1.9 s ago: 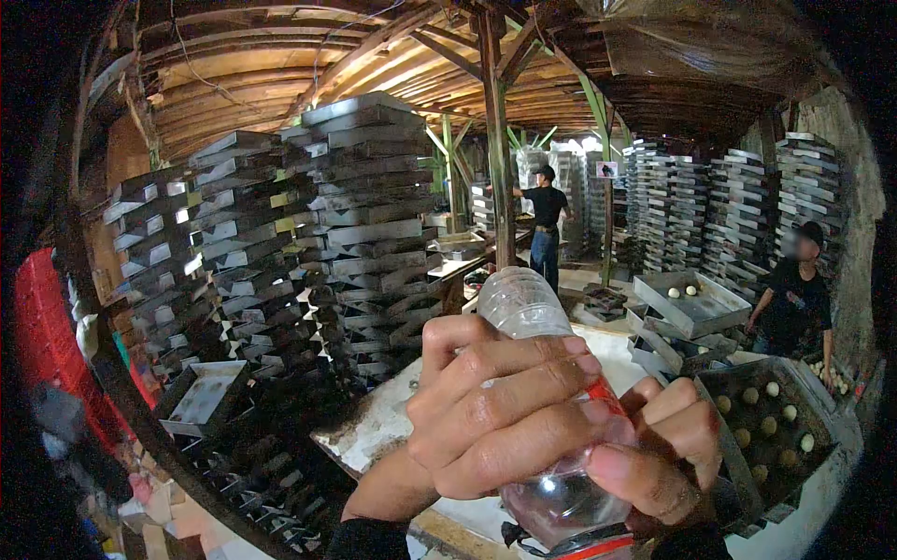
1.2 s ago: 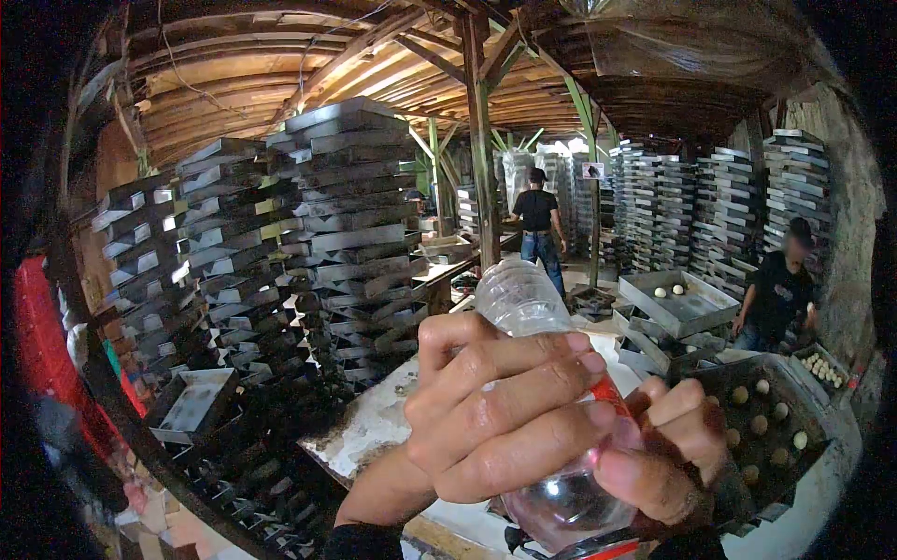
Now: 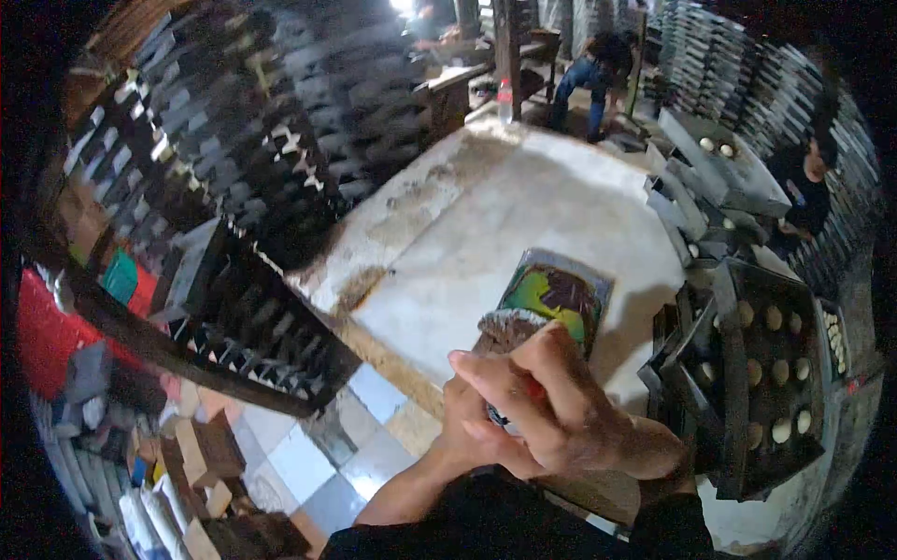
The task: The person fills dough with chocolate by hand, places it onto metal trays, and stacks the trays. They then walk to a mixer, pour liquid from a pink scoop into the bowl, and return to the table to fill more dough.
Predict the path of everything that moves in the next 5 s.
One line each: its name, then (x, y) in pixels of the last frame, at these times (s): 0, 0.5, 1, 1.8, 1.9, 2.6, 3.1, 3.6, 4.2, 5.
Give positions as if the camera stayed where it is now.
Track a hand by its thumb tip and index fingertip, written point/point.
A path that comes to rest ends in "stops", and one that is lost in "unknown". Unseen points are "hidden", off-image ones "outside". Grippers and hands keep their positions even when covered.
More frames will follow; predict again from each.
clear plastic water bottle: (513, 403) (398, 486) (245, 557) (321, 483) (354, 453) hidden hidden hidden hidden hidden
metal baking tray: (189, 273) (189, 273) (189, 273) (189, 273) (189, 273) (189, 273) (189, 273) (189, 273) (183, 267) (562, 196)
left hand: (540, 410)/(527, 370) (436, 476)/(420, 459) (275, 559)/(253, 537) (332, 504)/(312, 475) (338, 489)/(323, 466) (303, 481)/(308, 486) (283, 480)/(292, 482) (240, 341)/(250, 336) (292, 401)/(312, 397) (403, 294)/(418, 271)
right hand: (482, 428)/(471, 359) (399, 499)/(358, 466) outside/(222, 552) (329, 483)/(324, 476) (366, 451)/(363, 445) (466, 388)/(469, 387) (465, 398)/(467, 398) (429, 523)/(429, 525) (437, 523)/(438, 522) (553, 519)/(549, 523)

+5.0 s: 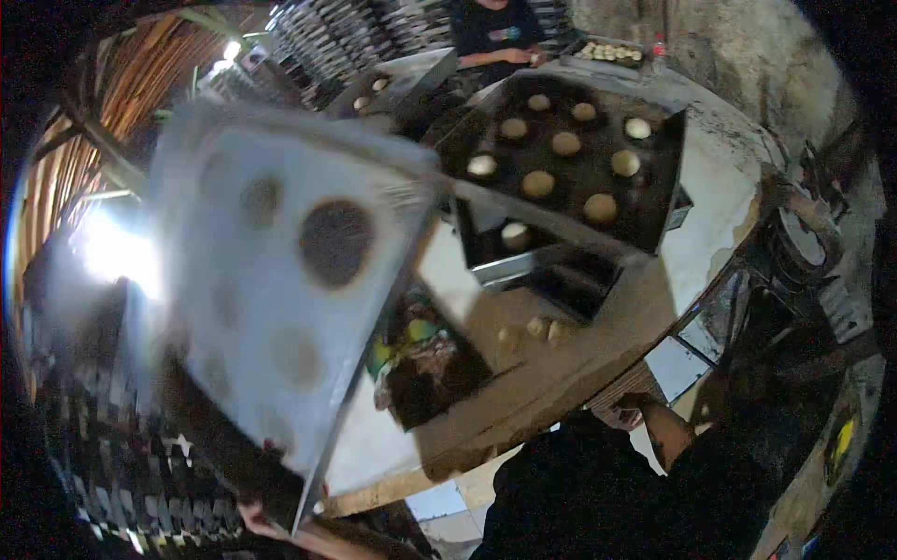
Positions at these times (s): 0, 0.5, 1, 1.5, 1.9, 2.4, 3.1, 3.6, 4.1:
metal baking tray: (301, 287) (567, 143) (550, 148) stops
dough ball: (509, 337) (509, 337) (509, 337) (512, 335) (485, 452) (459, 547) (414, 483) (401, 466) (423, 417)
thin metal spreading utensil: (504, 370) (504, 370) (504, 370) (504, 370) (504, 370) (504, 370) (497, 373) (451, 402) (463, 387)
left hand: (292, 465)/(288, 443) (436, 185)/(449, 175) (406, 154)/(422, 170) (521, 339)/(505, 324) (495, 460)/(464, 432) (457, 558)/(452, 540) (404, 491)/(410, 479) (388, 475)/(392, 462) (404, 425)/(414, 412)
right hand: (611, 412)/(615, 415) (636, 421)/(636, 425) (645, 415)/(648, 419) (581, 358)/(582, 351) (502, 461)/(481, 436) (450, 532)/(446, 532) (500, 370)/(490, 362) (461, 393)/(454, 397) (479, 376)/(456, 375)

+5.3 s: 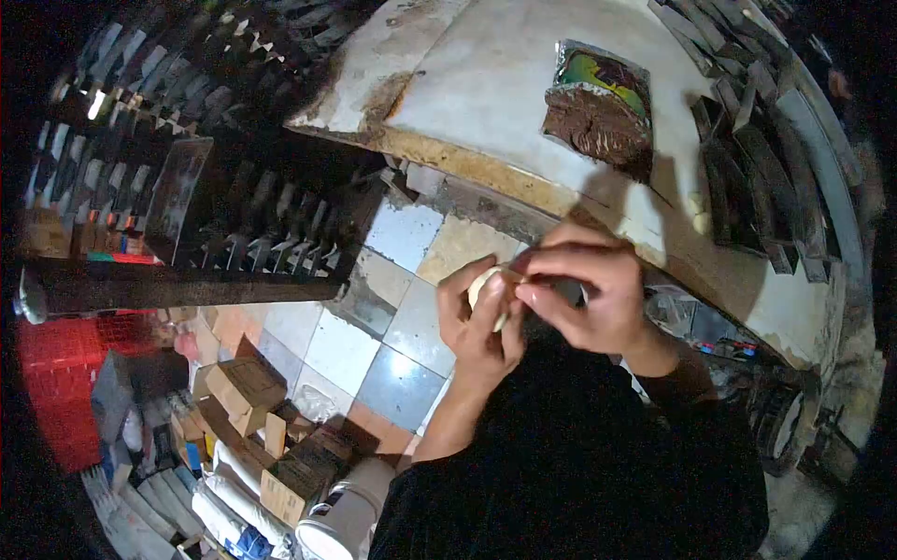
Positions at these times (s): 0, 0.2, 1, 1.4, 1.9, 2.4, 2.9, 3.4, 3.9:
dough ball: (489, 294) (497, 302) (729, 201) (772, 157) (803, 119) stops
dough ball: (697, 204) (697, 204) (697, 204) (697, 204) (697, 204) (699, 180) (623, 243) (579, 211) (547, 157)
thin metal spreading utensil: (653, 192) (653, 192) (653, 192) (653, 192) (653, 192) (653, 192) (653, 192) (653, 192) (636, 179)
left hand: (533, 297)/(503, 262) (552, 321)/(480, 260) (812, 196)/(800, 187) (836, 223)/(835, 204) (710, 155)/(706, 143) (714, 179)/(706, 181) (631, 252)/(618, 207) (579, 207)/(585, 211) (543, 140)/(551, 142)
right hand: (524, 316)/(526, 268) (512, 333)/(515, 300) (807, 212)/(809, 199) (856, 183)/(853, 169) (834, 137)/(837, 112) (805, 236)/(802, 215) (657, 251)/(654, 212) (618, 173)/(596, 175) (654, 189)/(651, 169)

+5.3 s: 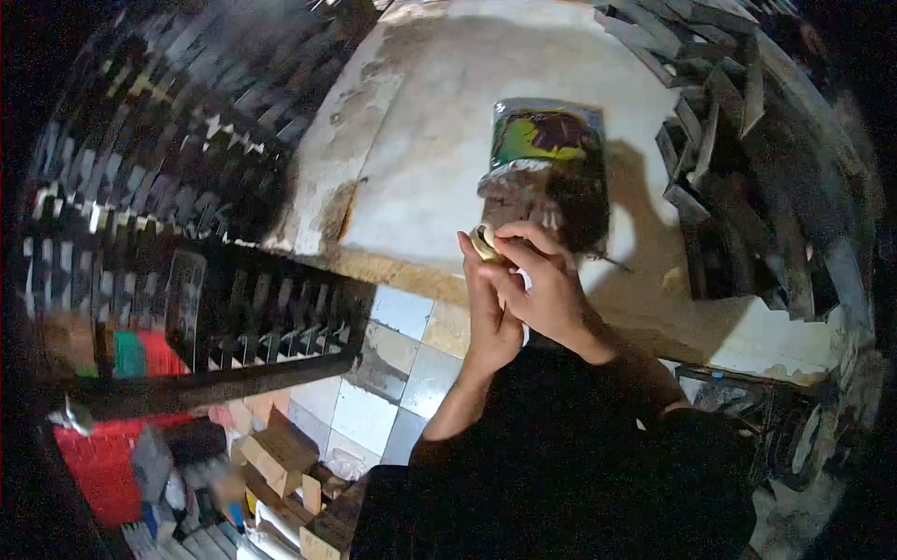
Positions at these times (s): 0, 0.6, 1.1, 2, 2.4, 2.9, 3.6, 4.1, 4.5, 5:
dough ball: (485, 245) (366, 471) (546, 459) (859, 318) (844, 226) (819, 158) stops
dough ball: (674, 280) (674, 280) (674, 280) (674, 280) (674, 280) (678, 280) (463, 410) (477, 344) (530, 291) (476, 262)
thin metal spreading utensil: (611, 262) (611, 262) (611, 262) (611, 262) (611, 262) (611, 262) (611, 262) (611, 262) (597, 260) (543, 244)
left hand: (514, 278)/(468, 237) (418, 453)/(389, 444) (549, 480)/(561, 450) (828, 340)/(841, 313) (792, 260)/(779, 249) (687, 291)/(674, 280) (452, 425)/(446, 393) (457, 346)/(480, 341) (505, 280)/(520, 281) (458, 256)/(468, 244)
right hand: (497, 264)/(500, 240) (395, 481)/(387, 462) (569, 457)/(572, 448) (860, 321)/(854, 297) (817, 174)/(812, 148) (816, 370)/(824, 349) (474, 437)/(472, 401) (500, 324)/(488, 305) (619, 271)/(618, 252) (557, 250)/(551, 236)

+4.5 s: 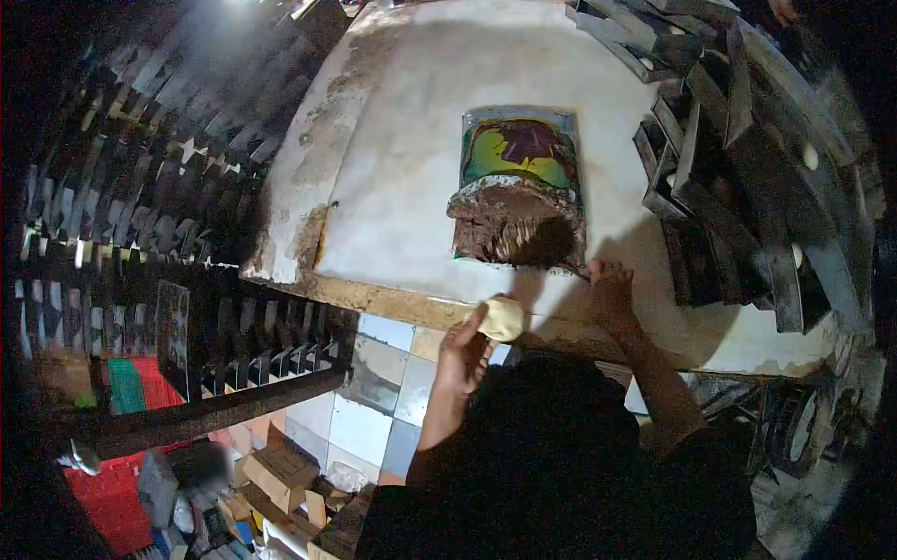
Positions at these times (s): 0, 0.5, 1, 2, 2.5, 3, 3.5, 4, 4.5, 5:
dough ball: (502, 319) (447, 289) (507, 260) (389, 406) (446, 324) (530, 234) (565, 228) (569, 256) (400, 444) (436, 490)
thin metal spreading utensil: (575, 273) (519, 260) (553, 264) (593, 282) stops
left hand: (474, 312)/(492, 310) (427, 289)/(437, 272) (479, 255)/(496, 250) (399, 422)/(376, 388) (462, 322)/(449, 306) (538, 233)/(532, 229) (566, 226)/(562, 210) (540, 258)/(556, 229) (402, 485)/(392, 405) (465, 512)/(421, 464)
right hand: (598, 284)/(596, 264) (533, 266)/(526, 252) (581, 282)/(565, 256) (411, 415)/(407, 401) (481, 337)/(479, 331) (644, 253)/(642, 245) (630, 273)/(638, 253) (613, 252)/(604, 243) (420, 461)/(416, 459) (444, 517)/(435, 511)

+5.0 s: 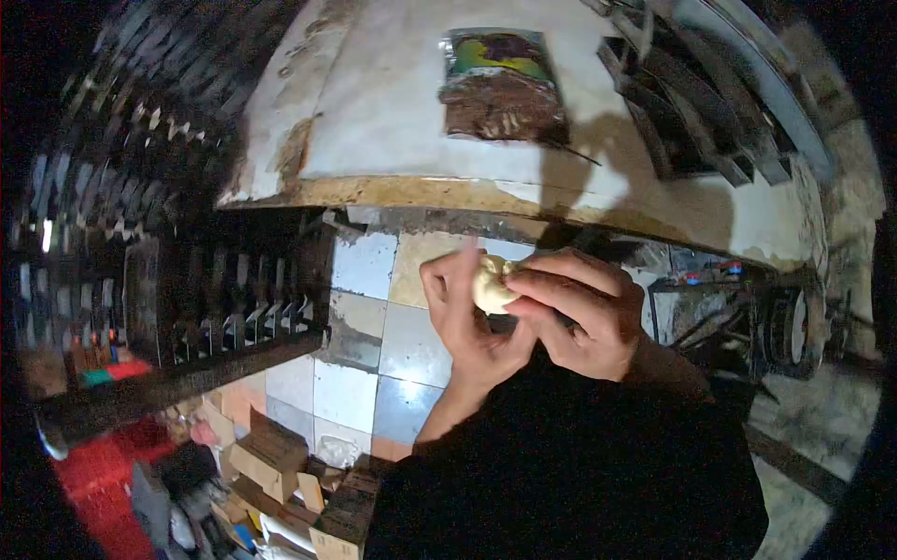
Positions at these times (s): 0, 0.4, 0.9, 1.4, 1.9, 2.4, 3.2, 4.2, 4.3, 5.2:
dough ball: (493, 284) (733, 275) (806, 248) (772, 156) (778, 58) (757, 71) (757, 71) hidden hidden hidden
left hand: (542, 298)/(473, 238) (767, 297)/(747, 249) (822, 271)/(816, 243) (800, 159)/(787, 149) (778, 106)/(779, 88) (799, 185)/(800, 188) (779, 239)/(775, 227) (786, 194)/(781, 193) (787, 194)/(783, 192) (782, 188)/(777, 185)
right hand: (515, 314)/(513, 275) (748, 298)/(764, 279) (812, 270)/(822, 258) (812, 168)/(813, 152) (782, 52)/(772, 38) unknown

